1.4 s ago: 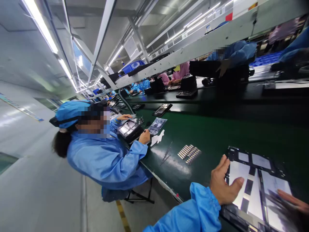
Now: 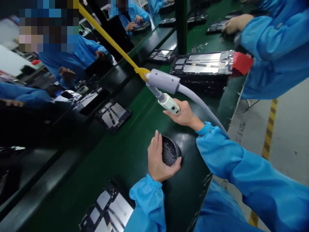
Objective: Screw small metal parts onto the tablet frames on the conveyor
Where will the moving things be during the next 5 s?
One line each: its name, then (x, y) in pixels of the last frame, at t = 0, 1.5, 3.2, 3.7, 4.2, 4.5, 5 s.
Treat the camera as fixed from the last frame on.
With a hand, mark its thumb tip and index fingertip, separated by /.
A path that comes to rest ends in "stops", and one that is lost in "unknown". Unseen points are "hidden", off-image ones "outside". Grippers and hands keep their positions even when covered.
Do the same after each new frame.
white electric screwdriver: (169, 104) (154, 120) (144, 142) (152, 145) (153, 150) (153, 150) (78, 231)
round black screw tray: (168, 152) (146, 149) (163, 174) stops
black and silver tablet frame: (109, 216) (109, 216) (132, 214) (133, 217) (134, 222) stops
left hand: (177, 152)/(161, 131) (145, 141)/(138, 139) outside outside outside outside outside
right hand: (164, 111)/(165, 104) (150, 132)/(152, 125) (129, 166)/(132, 154) (135, 171)/(138, 157) (138, 176)/(142, 161) (140, 175)/(142, 161) outside/(72, 231)

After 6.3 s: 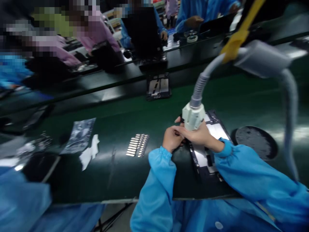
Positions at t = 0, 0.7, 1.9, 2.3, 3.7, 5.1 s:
white electric screwdriver: (193, 117) (258, 115) (280, 110) (277, 111) (194, 112) hidden
strip of small metal clips: (143, 146) (146, 145) hidden (161, 146) (158, 149) (158, 149)
left hand: (185, 136)/(185, 132) (148, 157)/(147, 151) unknown
right hand: (174, 129)/(176, 123) (204, 127)/(205, 118) (251, 117)/(252, 111) (250, 117)/(251, 110) (180, 123)/(181, 118) unknown

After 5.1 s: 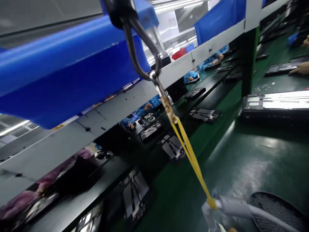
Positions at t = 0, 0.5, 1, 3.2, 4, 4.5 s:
white electric screwdriver: hidden (214, 229) (248, 207) (271, 179) (277, 185) (296, 207)
black and silver tablet frame: (89, 220) outside outside outside stops

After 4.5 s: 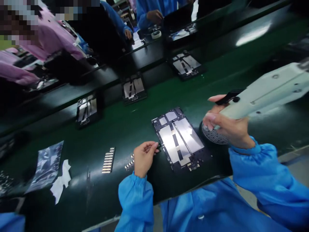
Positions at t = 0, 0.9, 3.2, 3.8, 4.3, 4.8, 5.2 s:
white electric screwdriver: (263, 93) (157, 114) (184, 153) hidden hidden hidden (261, 97)
black and silver tablet frame: (134, 88) (134, 88) (112, 97) (165, 97) (249, 96) (260, 110) (260, 110)
left hand: (159, 143)/(157, 144) (159, 137)/(159, 134) (102, 120)/(108, 110) unknown
right hand: (209, 114)/(214, 100) (143, 133)/(150, 132) (158, 170)/(154, 152) unknown

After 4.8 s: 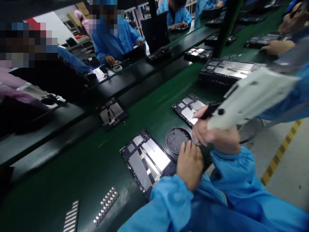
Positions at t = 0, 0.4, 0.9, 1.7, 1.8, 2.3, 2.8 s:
white electric screwdriver: (249, 100) (188, 113) (180, 116) (124, 145) (122, 148) (124, 147) (125, 149)
left hand: (202, 156)/(201, 146) (166, 188)/(162, 174) (165, 189)/(162, 175) (148, 184)/(146, 178) (146, 180)/(141, 172) stops
right hand: (204, 133)/(194, 116) (168, 127)/(170, 119) (165, 129)/(167, 123) (106, 172)/(106, 160) (107, 172)/(108, 161) (110, 170)/(112, 160) (110, 171)/(112, 162)

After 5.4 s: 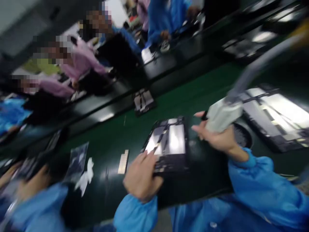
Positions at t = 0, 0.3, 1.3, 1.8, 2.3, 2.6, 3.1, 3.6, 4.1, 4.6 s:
white electric screwdriver: (223, 115) (224, 115) (231, 113) (226, 104) (206, 105) (238, 107) (221, 111) (218, 114) (214, 114) (159, 127)
black and silver tablet frame: (166, 145) (182, 152) stops
small metal clip: hidden hidden hidden (173, 159) (180, 160) (179, 153) (163, 155) (152, 157) (165, 145) hidden
left hand: (157, 176)/(162, 162) (182, 185)/(185, 173) (150, 169)/(150, 169) (175, 161)/(173, 161) (179, 163)/(178, 162) (178, 158)/(176, 154) (163, 157)/(157, 153) (156, 158)/(151, 157) (165, 146)/(165, 147) (164, 147)/(164, 144)
right hand: (192, 129)/(195, 119) (196, 125)/(202, 115) (198, 126)/(201, 114) (201, 117)/(204, 109) (190, 118)/(192, 107) (206, 120)/(210, 114) (200, 123)/(203, 117) (199, 125)/(201, 117) (178, 133)/(180, 118) (145, 144)/(146, 134)

